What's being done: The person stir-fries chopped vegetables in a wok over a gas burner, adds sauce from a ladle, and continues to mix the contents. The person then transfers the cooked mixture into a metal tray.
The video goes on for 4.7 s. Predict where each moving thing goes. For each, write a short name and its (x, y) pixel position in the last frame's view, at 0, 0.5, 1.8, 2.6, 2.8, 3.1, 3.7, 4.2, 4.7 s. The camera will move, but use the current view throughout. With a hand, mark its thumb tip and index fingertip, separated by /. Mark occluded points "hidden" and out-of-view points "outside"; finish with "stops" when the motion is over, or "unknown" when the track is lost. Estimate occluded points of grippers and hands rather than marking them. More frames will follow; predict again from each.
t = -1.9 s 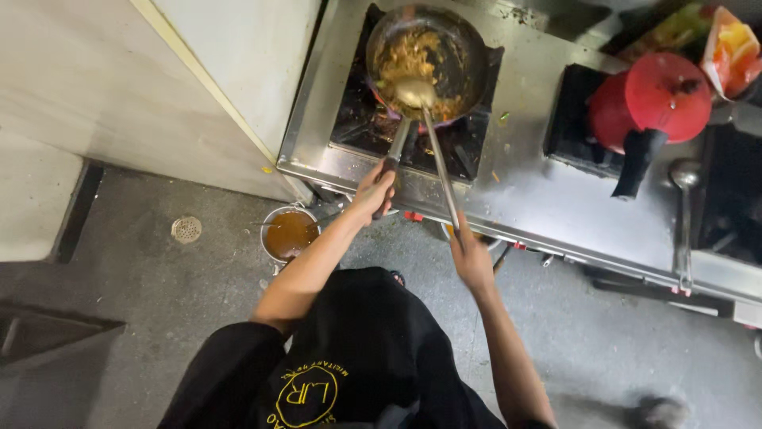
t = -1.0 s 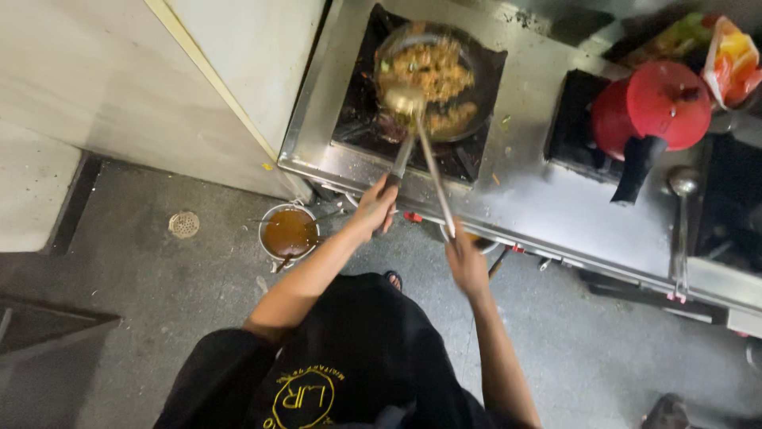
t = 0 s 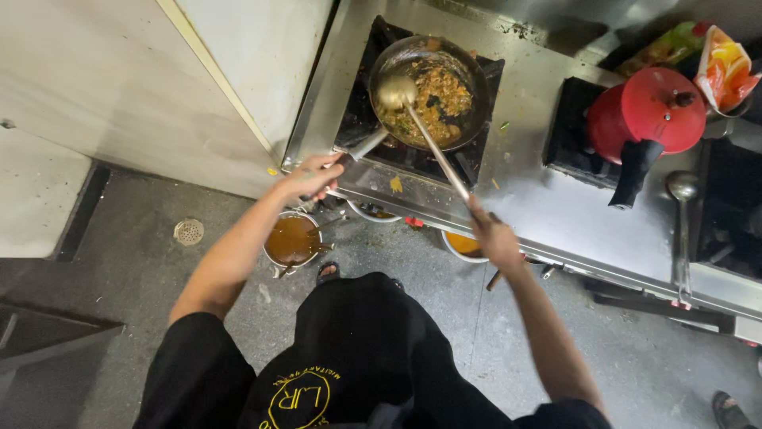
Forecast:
dark wok with long handle: (429, 93) (395, 87) (409, 103) (423, 86) (419, 86) (416, 82) (388, 109) (394, 108) (401, 70)
long steel ladle with dark grip: (438, 155) (456, 165) (437, 174) (432, 138) (438, 131) (478, 152) (441, 193) (443, 172) (416, 126)
left hand: (340, 170)/(343, 152) (353, 199)/(348, 180) (383, 211)/(376, 194) (352, 178)/(349, 157) (329, 156)/(335, 137) (353, 180)/(354, 161) (360, 218)/(354, 201) (378, 221)/(369, 203) (317, 155)/(318, 134)
right hand: (472, 221)/(470, 195) (473, 243)/(481, 216) (443, 243)/(454, 217) (454, 206)/(457, 177) (485, 193)/(481, 168) (489, 222)/(498, 197) (458, 263)/(463, 233) (437, 249)/(449, 224) (446, 191)/(446, 164)

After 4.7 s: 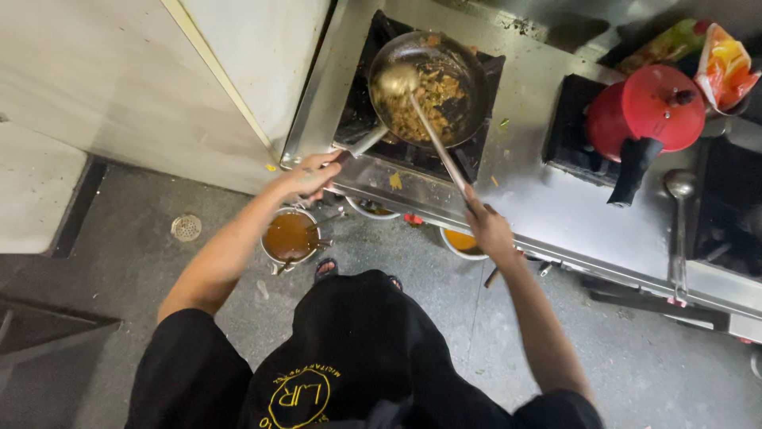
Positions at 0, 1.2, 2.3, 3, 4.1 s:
dark wok with long handle: (429, 91) (435, 140) (422, 112) (429, 89) (415, 121)
long steel ladle with dark grip: (439, 147) (447, 222) (441, 173) (441, 160) (440, 202)
left hand: (339, 171)/(341, 149) (402, 240)/(396, 220) (336, 191)/(343, 174) (388, 195)/(384, 175) (390, 236)/(381, 215)
right hand: (467, 214)/(469, 186) (460, 287)/(461, 261) (488, 236)/(477, 211) (459, 239)/(463, 216) (441, 279)/(456, 250)

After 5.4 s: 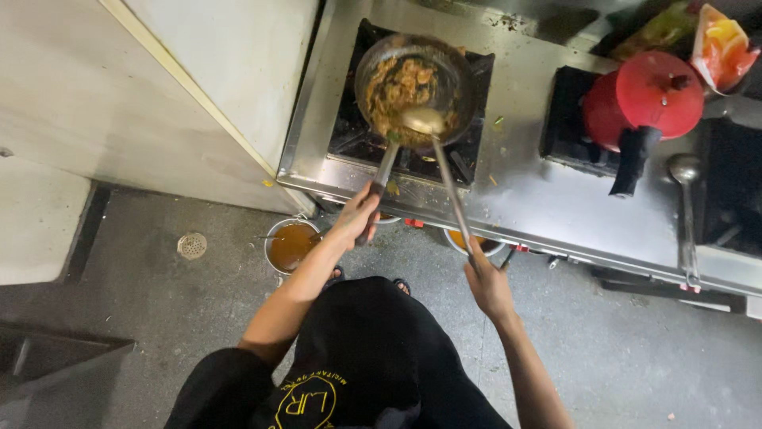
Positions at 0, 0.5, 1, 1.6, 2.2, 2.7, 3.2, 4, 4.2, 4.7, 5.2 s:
dark wok with long handle: (416, 91) (423, 116) (438, 126) (410, 106) (438, 82) (416, 92) (417, 103) (423, 103) (416, 111) (393, 90) (400, 77)
long steel ladle with dark grip: (450, 188) (451, 210) (434, 197) (433, 143) (487, 124) (436, 164) (448, 175) (424, 156) (428, 168) (400, 165) (440, 178)
left hand: (377, 196)/(371, 177) (393, 219)/(388, 204) (402, 219)/(397, 206) (375, 222)/(367, 202) (360, 176)/(362, 158) (375, 200)/(371, 181) (386, 212)/(380, 194) (361, 208)/(362, 189) (352, 203)/(354, 186) (338, 194)/(340, 176) (340, 185)/(341, 167)
right hand: (468, 263)/(472, 233) (477, 291)/(479, 260) (454, 269)/(458, 241) (426, 214)/(441, 187) (507, 200)/(512, 172) (452, 242)/(457, 219) (449, 253)/(458, 225) (441, 225)/(446, 196) (470, 227)/(462, 199) (423, 245)/(429, 220) (435, 262)/(437, 237)

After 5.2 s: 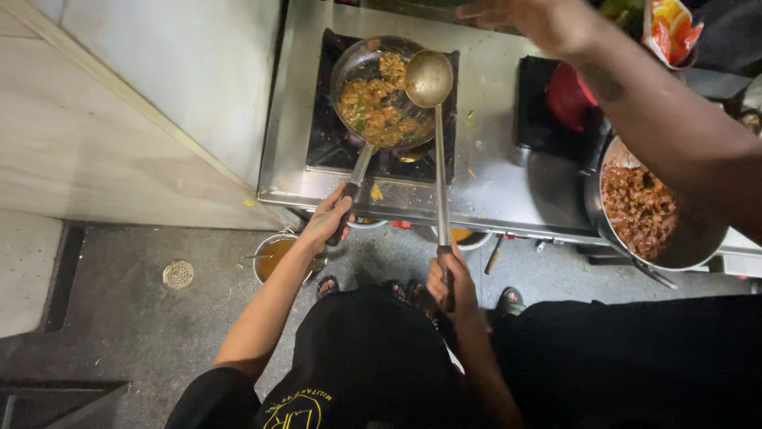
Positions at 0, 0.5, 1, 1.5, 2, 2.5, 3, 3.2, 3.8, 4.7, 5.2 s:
dark wok with long handle: (389, 93) (409, 87) (415, 79) (447, 88) (379, 78) (404, 77) (389, 80) (388, 77) (393, 79) (391, 80) (375, 100)
long steel ladle with dark grip: (441, 179) (485, 194) (509, 177) (488, 143) (415, 148) (455, 161) (462, 169) (465, 169) (464, 171) (446, 185) (420, 178)
left hand: (349, 199)/(347, 184) (361, 191)/(361, 175) (370, 182)/(366, 168) (406, 193)/(401, 178) (339, 189)/(339, 179) (354, 176)/(354, 161) (347, 180)/(344, 167) (346, 179)/(345, 166) (348, 180)/(346, 167) (354, 191)/(349, 178) (351, 208)/(348, 192)
right hand: (450, 259)/(447, 235) (483, 274)/(476, 248) (511, 265)/(501, 248) (467, 205)/(483, 180) (447, 215)/(449, 183) (469, 237)/(461, 237) (484, 229)/(473, 231) (491, 228)/(478, 227) (499, 234)/(481, 229) (470, 257)/(474, 227) (441, 250)/(447, 215)

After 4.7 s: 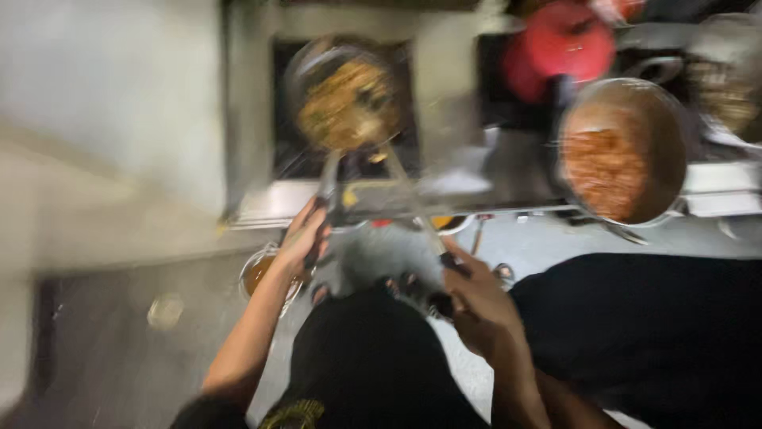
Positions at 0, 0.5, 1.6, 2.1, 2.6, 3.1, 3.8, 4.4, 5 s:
dark wok with long handle: (344, 94) (330, 115) (373, 120) (372, 96) (375, 87) (365, 86) (366, 117) (381, 104) (463, 162)
long steel ladle with dark grip: (411, 200) (384, 195) (411, 164) (396, 171) (407, 157) (399, 148) (422, 183) (428, 177) (496, 267)
left hand: (320, 214)/(314, 199) (319, 230)/(315, 213) (336, 220)/(339, 206) (354, 198)/(357, 189) (361, 191)/(361, 178) (358, 191)/(357, 180) (374, 215)/(371, 224) (376, 206)/(378, 215) (388, 279)/(387, 272)
right hand: (443, 273)/(444, 240) (415, 266)/(417, 229) (454, 224)/(451, 196) (433, 241)/(433, 212) (435, 223)/(438, 198) (432, 219)/(433, 190) (429, 262)/(444, 228) (435, 257)/(447, 225) (457, 341)/(490, 319)

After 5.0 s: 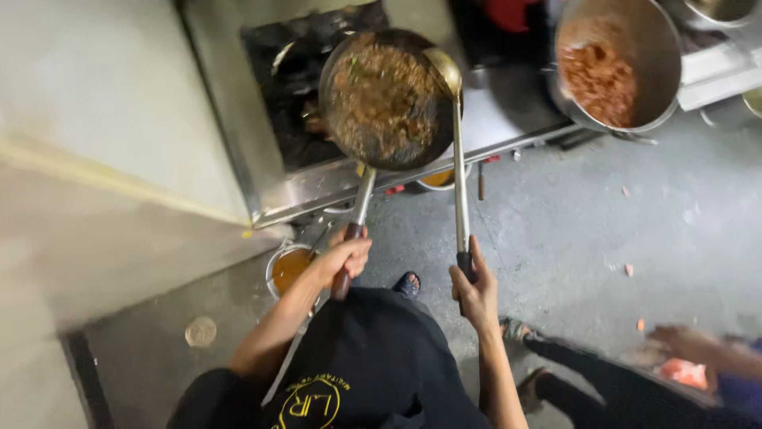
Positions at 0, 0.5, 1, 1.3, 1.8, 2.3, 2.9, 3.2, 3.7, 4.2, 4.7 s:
dark wok with long handle: (388, 100) (480, 276) outside outside outside outside outside outside outside outside outside
long steel ladle with dark grip: (460, 185) (473, 323) outside outside outside outside outside outside outside outside outside
left hand: (368, 241)/(364, 236) (379, 392)/(376, 381) outside outside outside outside outside outside outside outside outside
right hand: (453, 266)/(474, 234) outside/(480, 403) outside outside outside outside outside outside outside outside outside

